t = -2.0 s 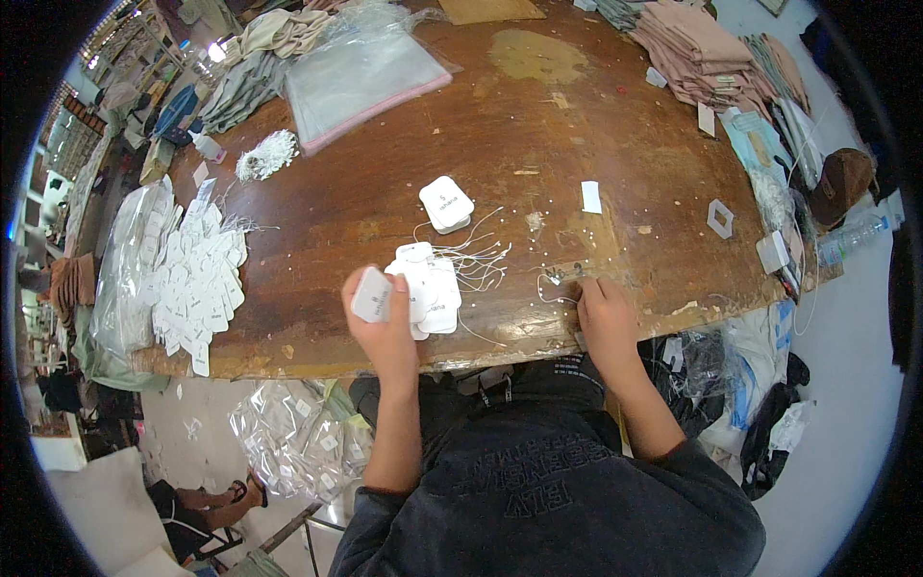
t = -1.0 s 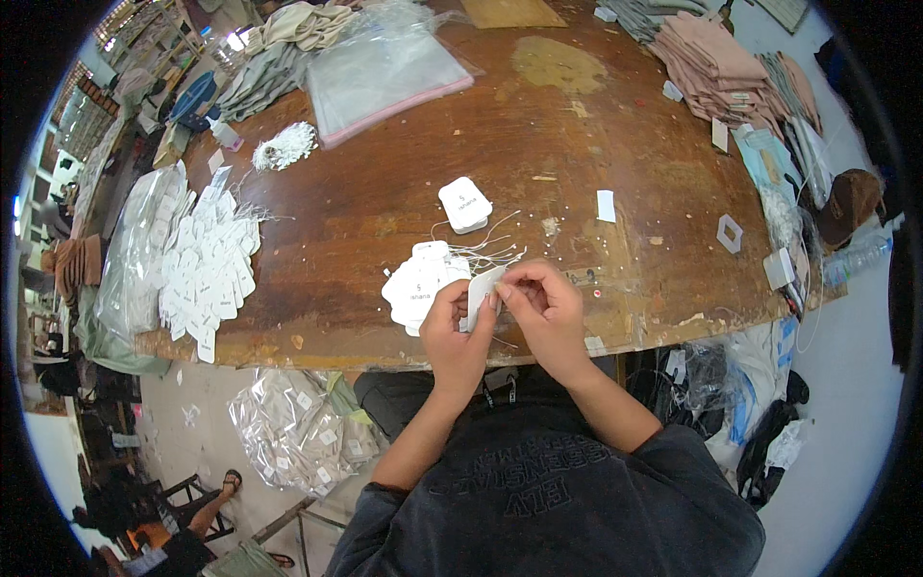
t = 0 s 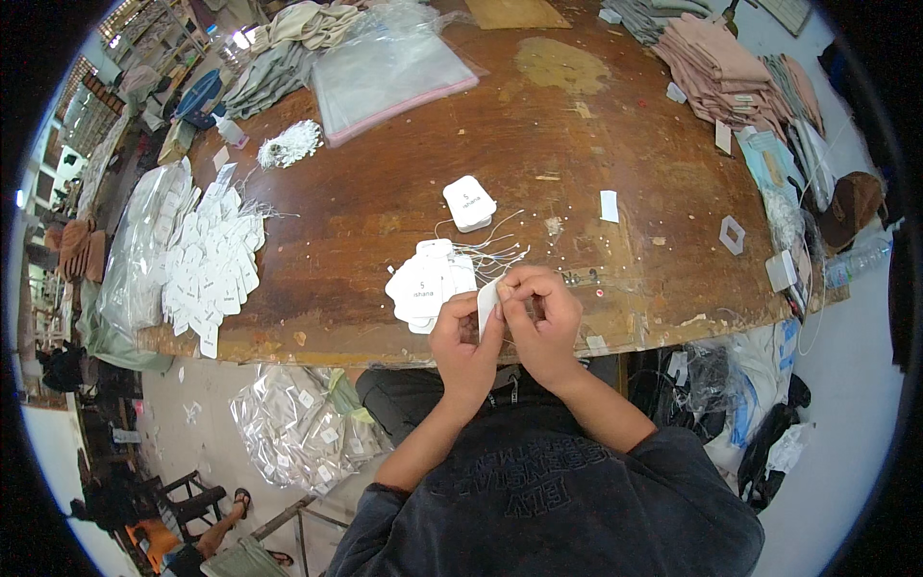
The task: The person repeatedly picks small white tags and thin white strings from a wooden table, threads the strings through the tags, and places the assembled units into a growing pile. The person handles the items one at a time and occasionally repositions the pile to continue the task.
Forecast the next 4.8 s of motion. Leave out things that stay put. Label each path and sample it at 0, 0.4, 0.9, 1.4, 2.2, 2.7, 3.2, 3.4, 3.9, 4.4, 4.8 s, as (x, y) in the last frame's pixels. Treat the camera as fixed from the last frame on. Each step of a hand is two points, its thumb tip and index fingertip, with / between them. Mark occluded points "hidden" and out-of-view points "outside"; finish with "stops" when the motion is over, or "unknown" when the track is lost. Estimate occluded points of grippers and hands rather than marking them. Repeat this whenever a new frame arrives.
white tag: (487, 303) (486, 282) (438, 287) hidden hidden hidden hidden hidden hidden hidden hidden
thin white string: (505, 290) (512, 271) hidden hidden hidden hidden hidden hidden hidden hidden hidden
small pile of strung white tags: (428, 283) (428, 283) (428, 283) (401, 271) (242, 279) stops
left hand: (497, 308)/(484, 300) (488, 314)/(499, 294) (462, 303)/(449, 280) (467, 298)/(469, 274) (365, 329)/(351, 310) (363, 349)/(348, 332) (373, 348)/(356, 332) (372, 345)/(356, 329) (377, 305)/(365, 281) (357, 246)/(348, 225) (341, 225)/(328, 209)
right hand: (504, 291)/(512, 289) (517, 282)/(518, 263) (567, 241)/(566, 233) (513, 289)/(513, 277) (393, 345)/(363, 319) (386, 351)/(353, 325) (386, 348)/(356, 323) (386, 343)/(357, 320) (387, 295)/(371, 269) (364, 240)/(356, 215) (335, 192)/(327, 176)

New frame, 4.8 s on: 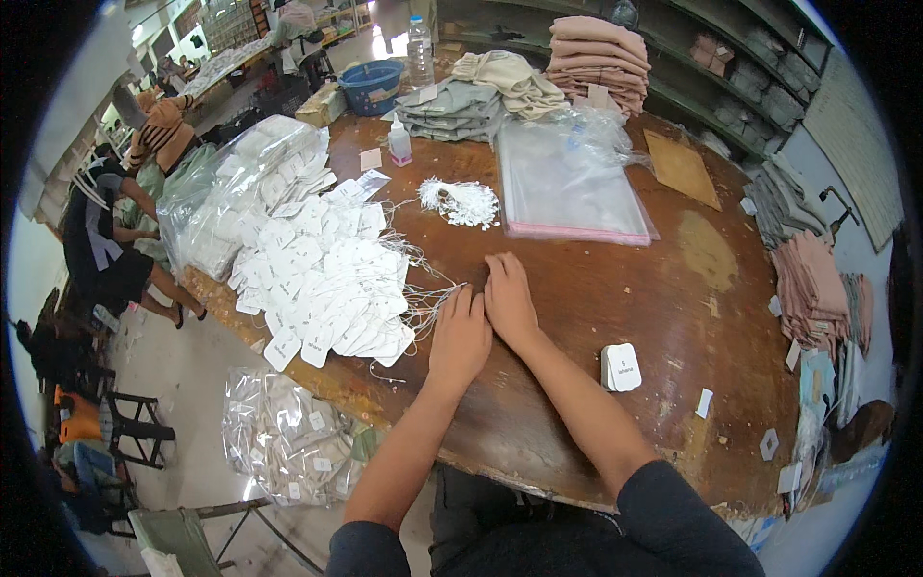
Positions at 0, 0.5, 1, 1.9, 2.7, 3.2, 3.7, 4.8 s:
bundle of white strings: (460, 202) (461, 200) (476, 288) (694, 468) (704, 446) (687, 444) stops
stack of white tags: (622, 366) (622, 366) (622, 366) (622, 366) (622, 366) (604, 364) (611, 359) (562, 441)
left hand: (484, 316)/(479, 294) (488, 316)/(481, 301) (466, 297)/(460, 290) (671, 454)/(691, 439) (575, 404)/(574, 388) (579, 409)/(580, 396) (578, 407)/(578, 393) (579, 436)/(580, 398)
right hand: (490, 279)/(489, 258) (450, 199)/(444, 189) (459, 285)/(458, 277) (677, 458)/(689, 437) (653, 418)/(664, 390) (608, 388)/(595, 337) (611, 380)/(607, 331) (659, 438)/(661, 434)

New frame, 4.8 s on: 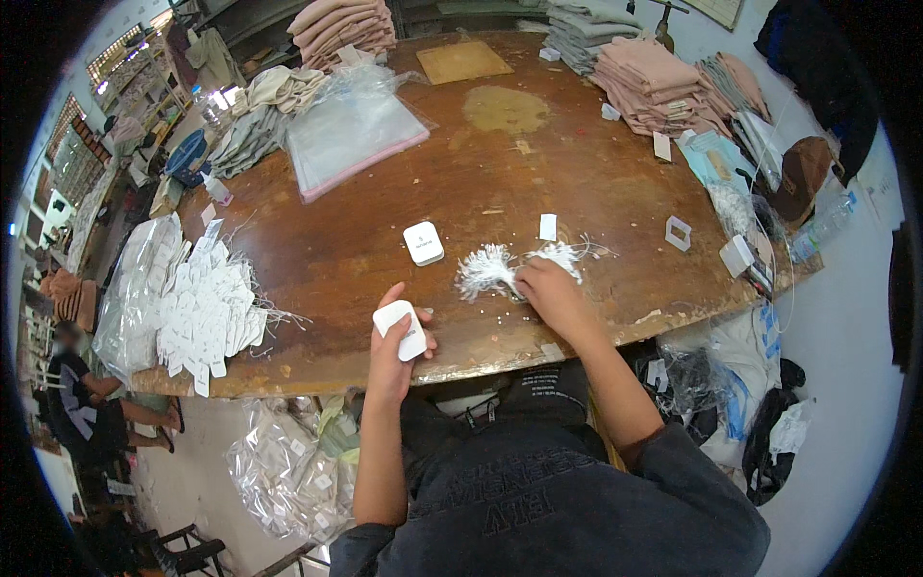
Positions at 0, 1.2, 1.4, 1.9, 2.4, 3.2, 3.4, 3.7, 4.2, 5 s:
stack of white tags: (401, 329) (442, 349) (432, 348) (399, 325) (389, 327) (438, 340) (389, 330) (346, 325) (372, 332) (383, 330)
white tag: hidden hidden hidden hidden (398, 304) (427, 308) (403, 314) (374, 308) stops
thin white string: hidden (422, 284) (450, 255) (383, 298) (384, 282) (436, 284) (416, 280) (383, 283) stops
thin white string: hidden hidden hidden hidden hidden hidden hidden hidden (514, 247) (450, 295)
left hand: (408, 316)/(402, 287) (453, 354)/(465, 321) (443, 351)/(452, 311) (402, 321)/(403, 306) (411, 320)/(399, 307) (437, 342)/(436, 318) (410, 330)/(398, 313) (367, 315)/(353, 307) (390, 321)/(384, 312) (406, 323)/(407, 310)
right hand: (523, 284)/(524, 280) (453, 288)/(447, 297) (486, 233)/(480, 238) (416, 310)/(420, 310) (411, 299)/(415, 299) (459, 280)/(465, 290) (514, 250)/(520, 259) (517, 271)/(526, 271) (530, 244)/(531, 242) (479, 305)/(474, 300)

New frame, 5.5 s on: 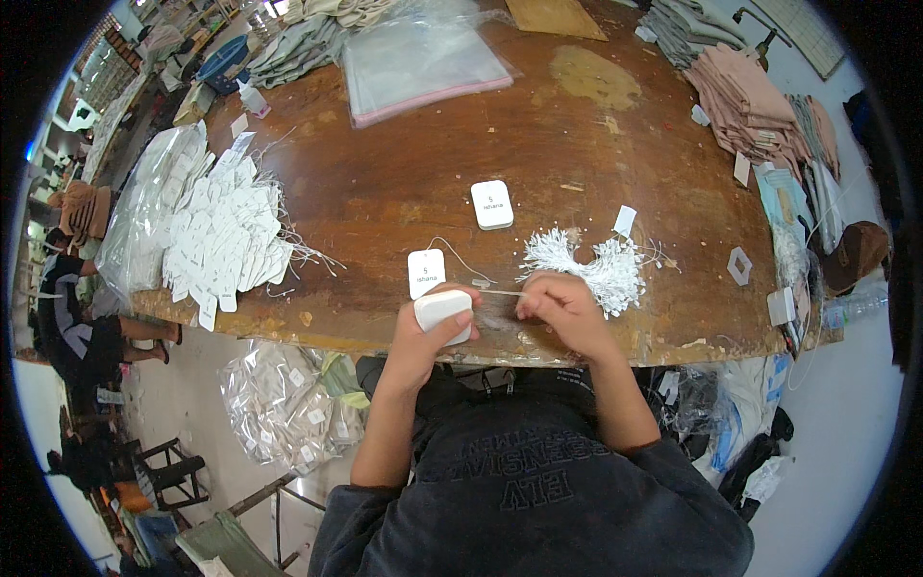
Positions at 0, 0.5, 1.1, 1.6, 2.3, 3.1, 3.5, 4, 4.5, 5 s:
stack of white tags: (444, 313) (466, 299) (455, 301) (462, 316) (393, 288) (473, 323) (491, 329) (471, 302) (459, 302) (457, 310)
white tag: hidden hidden (480, 283) (481, 288) (432, 277) stops
thin white string: (500, 293) (484, 294) (494, 279) (486, 280) (469, 228) stops
thin white string: hidden hidden hidden hidden hidden (609, 249) (528, 305) (499, 296) (499, 285) (496, 278)
left hand: (468, 313)/(475, 296) (476, 299)/(481, 281) (480, 302)/(468, 284) (481, 310)/(475, 289) (419, 277)/(402, 263) (497, 318)/(496, 303) (513, 337)/(513, 318) (486, 300)/(488, 284) (486, 296)/(475, 284) (488, 302)/(478, 290)
right hand: (524, 299)/(525, 308) (492, 299)/(492, 292) (501, 279)/(501, 282) (490, 283)/(490, 286) (597, 254)/(605, 260) (612, 246)/(609, 253) (544, 293)/(553, 308) (501, 298)/(503, 291) (501, 287)/(505, 290) (499, 283)/(500, 285)

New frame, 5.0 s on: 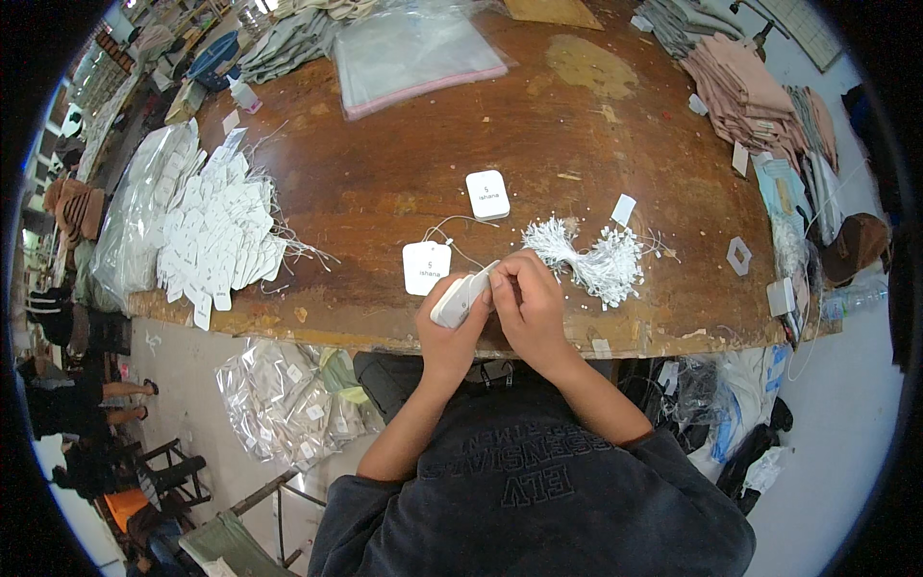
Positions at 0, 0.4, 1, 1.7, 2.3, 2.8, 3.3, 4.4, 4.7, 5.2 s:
stack of white tags: (454, 303) (494, 306) (399, 285) (497, 339) (456, 308) (460, 294) (453, 306) (411, 291) (408, 304) (461, 319)
white tag: (480, 280) (483, 265) (434, 265) stops
thin white string: hidden hidden hidden (515, 303) (560, 300) (494, 288) (492, 276) (487, 259) stops
thin white string: hidden hidden hidden hidden hidden hidden hidden hidden (606, 241) (590, 263)
left hand: (485, 294)/(475, 282) (487, 304)/(502, 280) (418, 271)/(409, 262) (507, 343)/(518, 318) (476, 311)/(479, 292) (476, 293)/(471, 280) (480, 298)/(470, 287) (436, 280)/(425, 270) (426, 292)/(421, 279) (479, 313)/(484, 307)
right hand: (497, 274)/(497, 277) (506, 273)/(509, 281) (590, 244)/(596, 246) (512, 306)/(516, 308) (617, 295)/(624, 317) (498, 286)/(499, 289) (493, 283)/(496, 282) (586, 246)/(590, 244) (606, 231)/(613, 242) (614, 250)/(610, 259)

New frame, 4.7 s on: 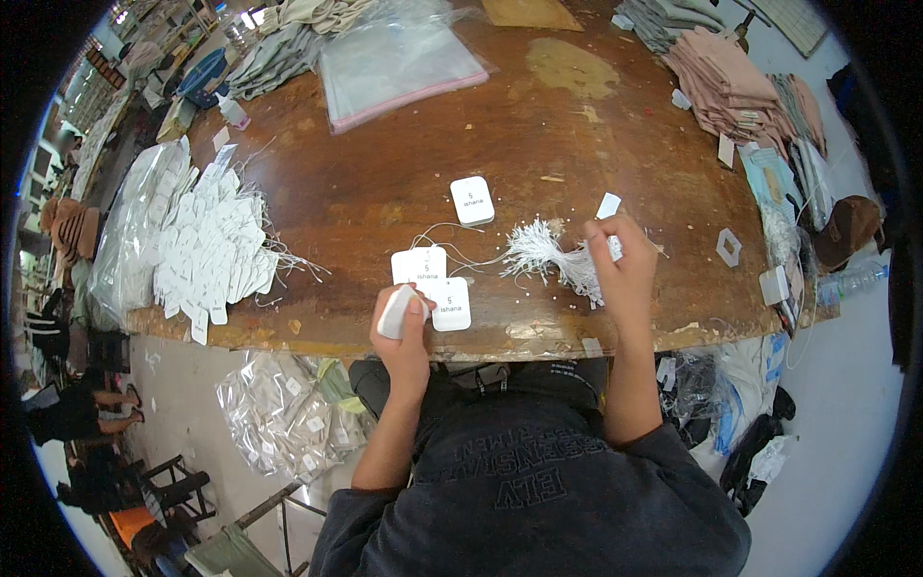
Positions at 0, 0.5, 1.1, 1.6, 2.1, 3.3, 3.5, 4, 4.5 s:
stack of white tags: (398, 312) (450, 324) (449, 310) (445, 306) (445, 319) (474, 340) (453, 326) (445, 316) (429, 296)
white tag: hidden hidden hidden (468, 286) (467, 297) (415, 271) stops
thin white string: (591, 239) (573, 261) (484, 301) (482, 292) (478, 285) (463, 240) stops
thin white string: hidden hidden hidden hidden hidden hidden (620, 259) (480, 298) (566, 278)
left hand: (415, 299)/(410, 286) (468, 317)/(472, 311) (458, 303)/(460, 286) (462, 297)/(455, 285) (474, 309)/(466, 296) (461, 340)/(473, 316) (452, 330)/(462, 303) (470, 315)/(471, 293) (449, 289)/(447, 269)
right hand: (590, 230)/(598, 240) (596, 248)/(594, 257) (496, 298)/(496, 289) (487, 292)/(489, 294) (485, 290)/(487, 295) (587, 267)/(586, 261) (622, 250)/(615, 243) (493, 317)/(486, 305) (576, 280)/(569, 291)

